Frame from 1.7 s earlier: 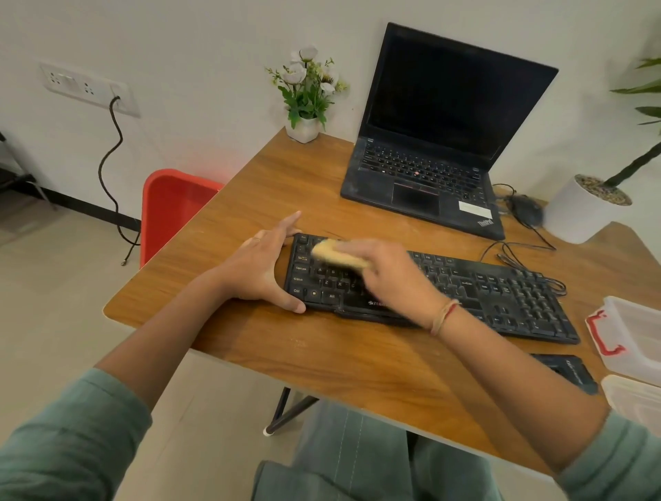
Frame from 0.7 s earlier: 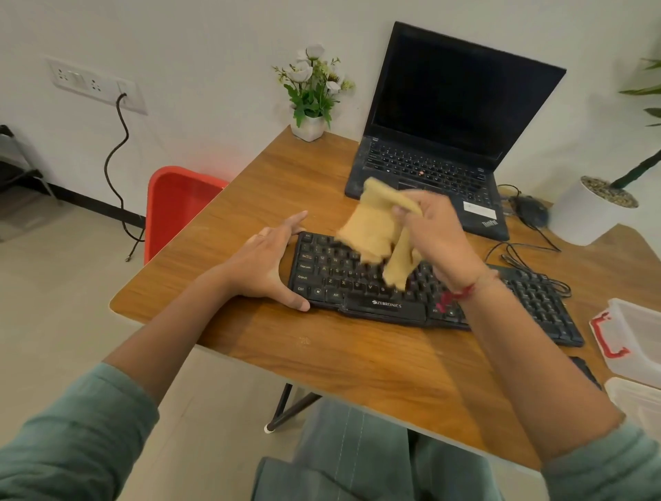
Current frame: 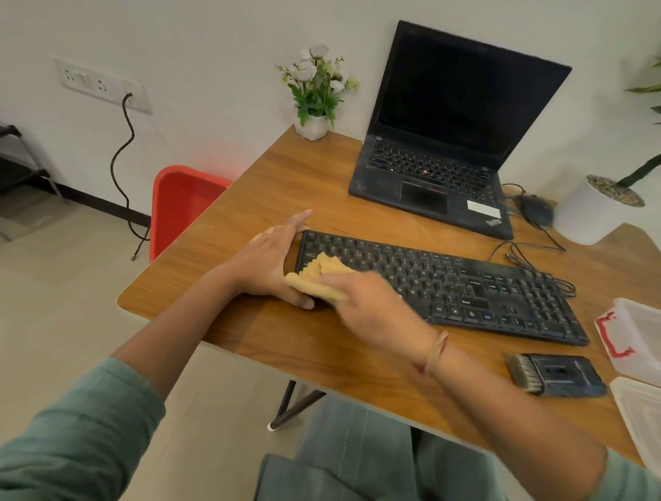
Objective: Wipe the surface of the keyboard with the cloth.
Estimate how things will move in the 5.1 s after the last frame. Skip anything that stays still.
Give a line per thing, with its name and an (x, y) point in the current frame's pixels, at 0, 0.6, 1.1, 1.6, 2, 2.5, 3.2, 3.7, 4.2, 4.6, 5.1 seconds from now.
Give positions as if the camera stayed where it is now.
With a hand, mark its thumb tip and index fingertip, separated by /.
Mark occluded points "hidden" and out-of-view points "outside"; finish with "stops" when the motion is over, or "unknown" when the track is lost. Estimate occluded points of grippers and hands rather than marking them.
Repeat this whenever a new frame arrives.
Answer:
yellow cleaning cloth: (322, 279) (324, 261) (323, 232) (319, 241) (319, 246) (323, 250) (374, 239) (374, 250) (374, 259) (396, 246) (356, 266)
right hand: (329, 289)/(308, 293) (316, 284)/(289, 277) (332, 250)/(297, 238) (331, 264)/(297, 259) (332, 265)/(298, 261) (344, 269)/(306, 262) (391, 253)/(358, 229) (378, 269)/(349, 244) (383, 277)/(349, 255) (410, 261)/(386, 232) (353, 285)/(326, 254)

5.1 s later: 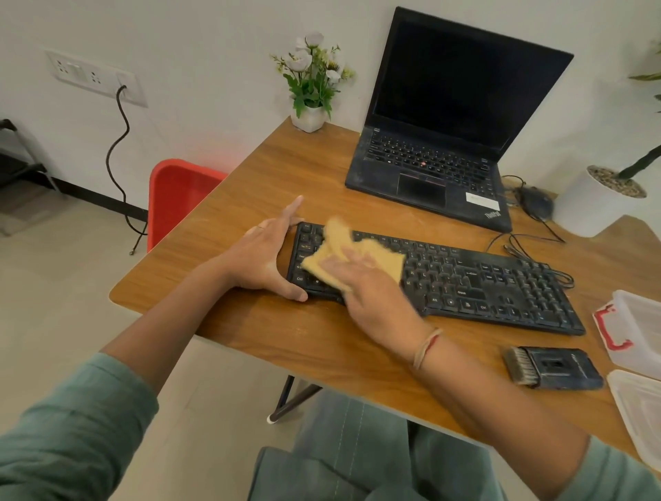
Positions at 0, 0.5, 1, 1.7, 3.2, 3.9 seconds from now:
yellow cleaning cloth: (351, 259) (343, 268) (349, 265) (330, 262) (372, 255) (398, 243)
right hand: (348, 278)/(321, 248) (362, 293)/(321, 283) (368, 285)/(327, 273) (334, 285)/(293, 271) (372, 271)/(348, 255) (411, 259)/(383, 233)

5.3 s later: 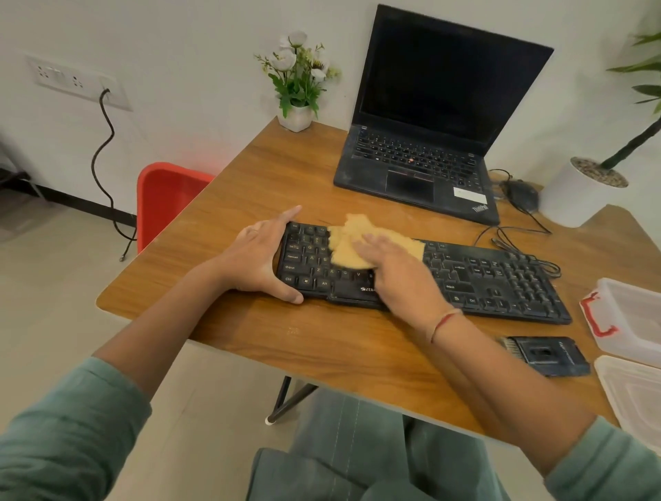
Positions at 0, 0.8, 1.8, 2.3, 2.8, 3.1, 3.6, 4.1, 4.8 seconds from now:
yellow cleaning cloth: (370, 244) (359, 236) (406, 236) (399, 233) (398, 233) (399, 236) (401, 240) (399, 240) (367, 255)
right hand: (383, 262)/(356, 229) (374, 255)/(348, 230) (410, 253)/(395, 232) (399, 244)/(393, 218) (396, 241)/(393, 231) (396, 249)/(401, 206) (391, 253)/(386, 234) (411, 262)/(390, 234) (365, 273)/(339, 241)

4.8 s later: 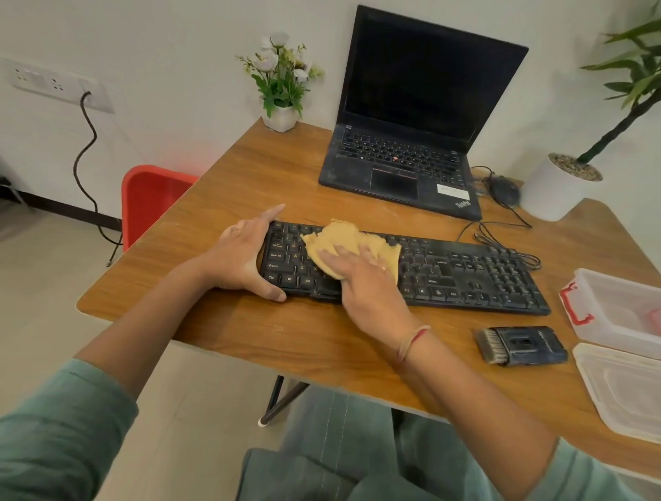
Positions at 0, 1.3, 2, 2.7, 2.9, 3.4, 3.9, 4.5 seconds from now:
yellow cleaning cloth: (351, 251) (411, 245) (360, 252) (356, 266) (407, 261) (427, 243) (429, 263) (362, 286)
right hand: (349, 269)/(323, 239) (418, 261)/(402, 234) (366, 276)/(343, 243) (375, 298)/(339, 262) (407, 286)/(394, 246) (445, 235)/(437, 209) (402, 266)/(404, 239) (374, 313)/(333, 302)

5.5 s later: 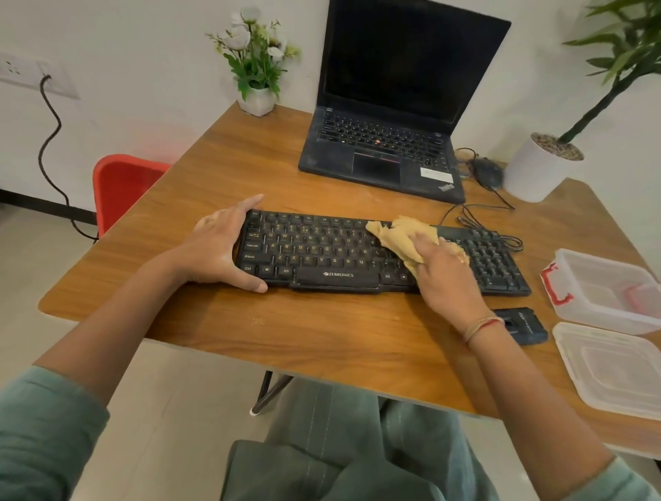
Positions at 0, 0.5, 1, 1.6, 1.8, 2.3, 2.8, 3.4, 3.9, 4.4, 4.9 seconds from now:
yellow cleaning cloth: (415, 242) (404, 244) (331, 242) (406, 231) (448, 233) (444, 229) (413, 226) (436, 227) stops
right hand: (416, 260)/(406, 228) (415, 263)/(405, 229) (336, 261)/(319, 227) (399, 235)/(403, 237) (456, 234)/(461, 246) (443, 228)/(451, 239) (413, 229)/(415, 234) (422, 233)/(425, 235) (433, 233)/(441, 227) (420, 230)/(426, 235) (437, 232)/(444, 232)

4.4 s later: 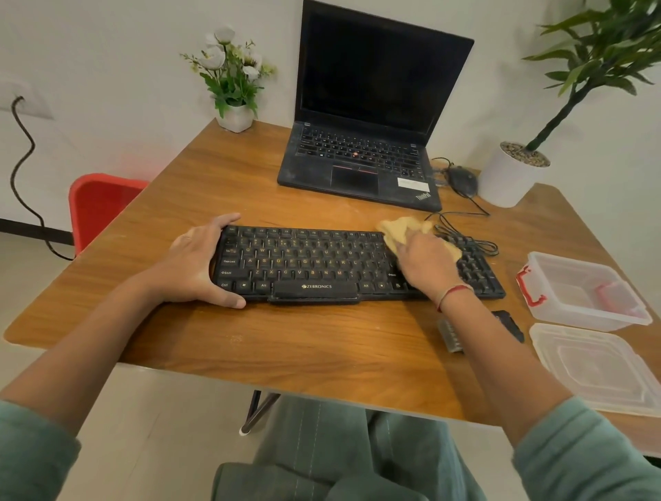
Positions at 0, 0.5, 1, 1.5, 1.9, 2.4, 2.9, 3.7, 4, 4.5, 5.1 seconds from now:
yellow cleaning cloth: (413, 236) (414, 239) (421, 234) (380, 246) (492, 239) (396, 247) (449, 245) (412, 234) (446, 219) (453, 240) (443, 231)
right hand: (398, 239)/(405, 244) (415, 241)/(422, 240) (411, 243)/(420, 248) (373, 261)/(370, 232) (505, 218)/(492, 216) (382, 256)/(382, 236) (425, 248)/(428, 235) (400, 240)/(401, 227) (462, 193)/(448, 197) (440, 244)/(432, 230) (460, 250)/(439, 223)

